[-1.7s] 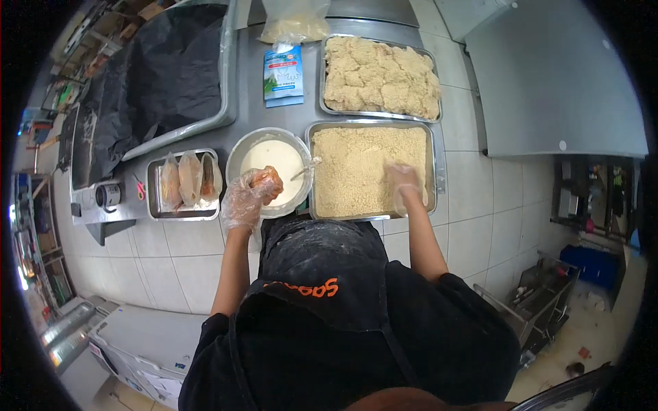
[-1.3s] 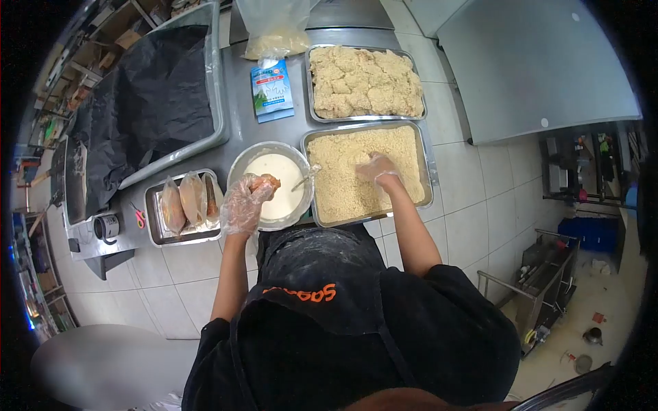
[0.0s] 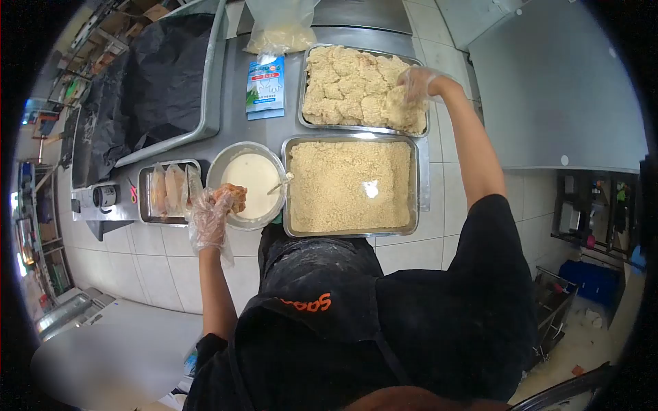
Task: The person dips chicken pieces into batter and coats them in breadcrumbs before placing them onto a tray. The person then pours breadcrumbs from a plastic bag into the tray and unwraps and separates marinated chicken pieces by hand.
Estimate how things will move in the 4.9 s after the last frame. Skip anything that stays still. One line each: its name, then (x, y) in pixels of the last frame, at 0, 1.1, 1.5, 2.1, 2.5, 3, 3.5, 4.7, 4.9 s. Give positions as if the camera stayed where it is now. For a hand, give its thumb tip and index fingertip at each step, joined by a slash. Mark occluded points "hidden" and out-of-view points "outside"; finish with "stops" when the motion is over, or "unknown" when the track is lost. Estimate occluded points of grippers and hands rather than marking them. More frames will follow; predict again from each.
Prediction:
chicken piece: (232, 197) (239, 186) (241, 177) (239, 192) (238, 192) (227, 189) (241, 182) (322, 180) (325, 181)
metal spoon: (280, 185) (270, 188) (269, 192) (274, 197) (283, 192) stops
left hand: (229, 192)/(224, 198) (227, 185)/(222, 184) (247, 202)/(240, 193) (236, 195)/(230, 189) (229, 186)/(224, 180) (219, 186)/(214, 181) (243, 177)/(238, 167) (180, 184)/(170, 168) (176, 179)/(166, 170)
right hand: (412, 101)/(403, 87) (277, 188)/(279, 183) (278, 195)/(282, 194) (288, 196)/(296, 196) (316, 190)/(320, 178) (414, 200)/(423, 193) (411, 207)/(426, 193) (365, 184)/(358, 168) (317, 205)/(328, 164)

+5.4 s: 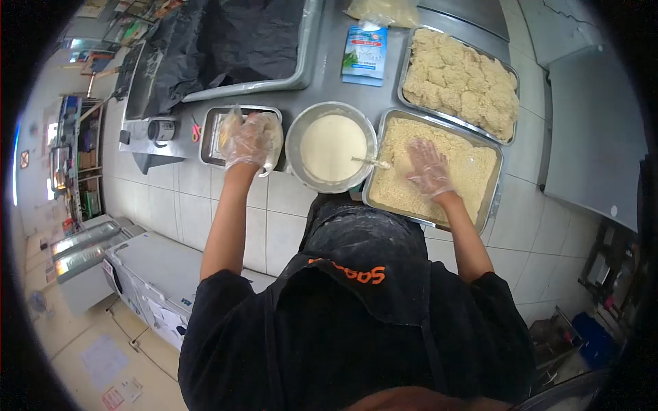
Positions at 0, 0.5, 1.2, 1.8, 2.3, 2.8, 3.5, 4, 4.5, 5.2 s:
chicken piece: (416, 165) (421, 167) (417, 163) (432, 147) (432, 147) hidden hidden hidden hidden hidden
clear plastic chicken wrapper: (259, 134) (263, 134) (256, 135) (263, 135) (260, 134) (258, 134) (233, 127) (227, 129) (225, 123) (229, 129)
left hand: (267, 131)/(263, 120) (268, 144)/(264, 137) (246, 137)/(240, 144) (285, 160)/(281, 154) (284, 146)/(275, 141) (294, 145)/(283, 134) (245, 137)/(242, 132) (257, 143)/(256, 138) (255, 142)/(255, 139) (237, 150)/(239, 143)
right hand: (409, 177)/(416, 145) (418, 172)/(427, 153) (422, 173)/(424, 154) (425, 198)/(414, 185) (454, 190)/(471, 174) (414, 156)/(434, 130) (441, 162)/(440, 158) (453, 202)/(470, 185) (455, 180)/(455, 169) unknown

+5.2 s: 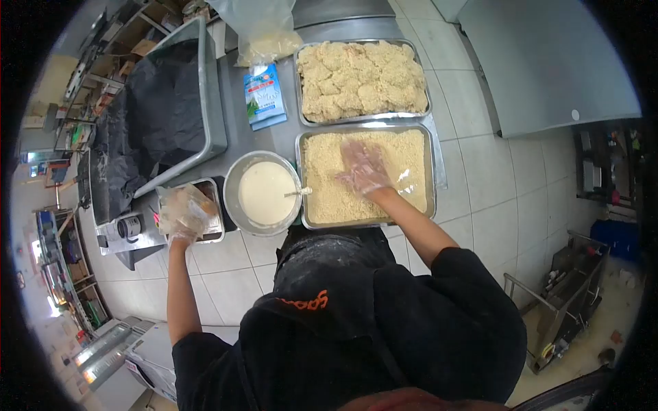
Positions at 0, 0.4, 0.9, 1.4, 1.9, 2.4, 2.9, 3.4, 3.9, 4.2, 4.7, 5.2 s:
chicken piece: hidden hidden (366, 170) (350, 170) (366, 175) (366, 175) (368, 178) (397, 181) (403, 155) (388, 151) (400, 98) (403, 43)
chicken piece: (181, 203) (183, 205) (183, 218) (153, 218) (153, 215) (186, 214) (204, 207) (189, 205) (190, 208) (189, 209) (196, 201) (248, 199)
clear plastic chicken wrapper: (183, 209) (186, 212) (199, 210) (208, 205) (219, 205) (218, 205) (193, 208) stops
left hand: (192, 226)/(192, 218) (194, 229)/(190, 220) (185, 215)/(175, 212) (156, 217)/(155, 214) (158, 217)/(156, 210) (189, 215)/(185, 206) (212, 212)/(209, 203) (197, 209)/(196, 200) (197, 211)/(197, 202) (199, 212)/(196, 202) (203, 203)/(202, 196) (250, 205)/(243, 199)

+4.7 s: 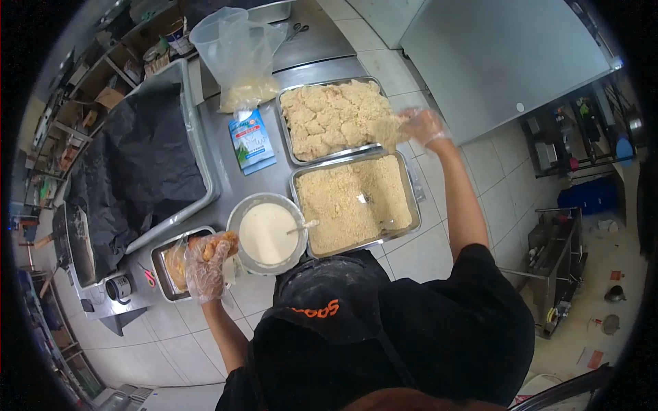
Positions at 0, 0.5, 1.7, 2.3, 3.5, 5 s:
chicken piece: (387, 129) (373, 81) hidden hidden hidden hidden
chicken piece: (218, 245) (266, 239) (249, 231) (262, 242) (263, 241) (346, 200)
metal spoon: (302, 227) (302, 227) (302, 227) (286, 223) (302, 229) (300, 221)
left hand: (228, 244)/(222, 238) (274, 241)/(262, 238) (259, 231)/(247, 227) (264, 238)/(255, 231) (251, 238)/(242, 239) (237, 246)/(230, 240)
right hand: (401, 130)/(401, 118) (383, 81)/(376, 72) (317, 184)/(313, 182) (295, 219)/(298, 218) (315, 226)/(316, 221) (367, 203)/(360, 189)

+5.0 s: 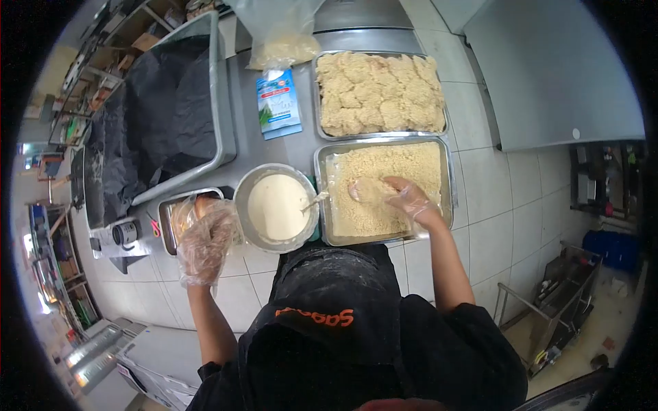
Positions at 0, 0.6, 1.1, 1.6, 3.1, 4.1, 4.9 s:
chicken piece: (368, 191) (351, 186) (354, 188) (357, 190) hidden (374, 183) (375, 200)
left hand: (230, 225)/(226, 216) (212, 251)/(212, 239) (218, 248)/(216, 240) (241, 241)/(235, 231) (231, 254)/(227, 244) (228, 246)/(223, 235) (207, 238)/(209, 226)
right hand: (390, 201)/(387, 181) (356, 201)/(367, 169) (350, 200)/(355, 164) (365, 202)/(361, 180) (339, 195)/(353, 157) (370, 179)/(373, 177) (389, 198)/(395, 187)

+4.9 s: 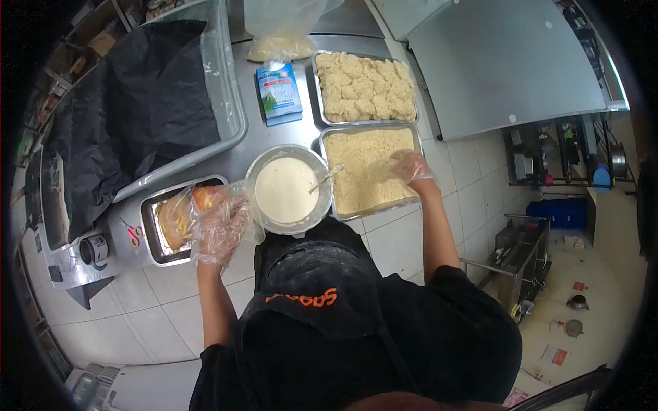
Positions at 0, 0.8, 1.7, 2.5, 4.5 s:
chicken piece: (385, 170) (432, 105) hidden hidden hidden
left hand: (246, 213)/(242, 202) (327, 191)/(315, 186) (347, 180)/(333, 179) (212, 223)/(201, 215) unknown
right hand: (397, 166)/(398, 158) (443, 104)/(435, 97) (411, 91)/(410, 79) (384, 152)/(389, 155) unknown

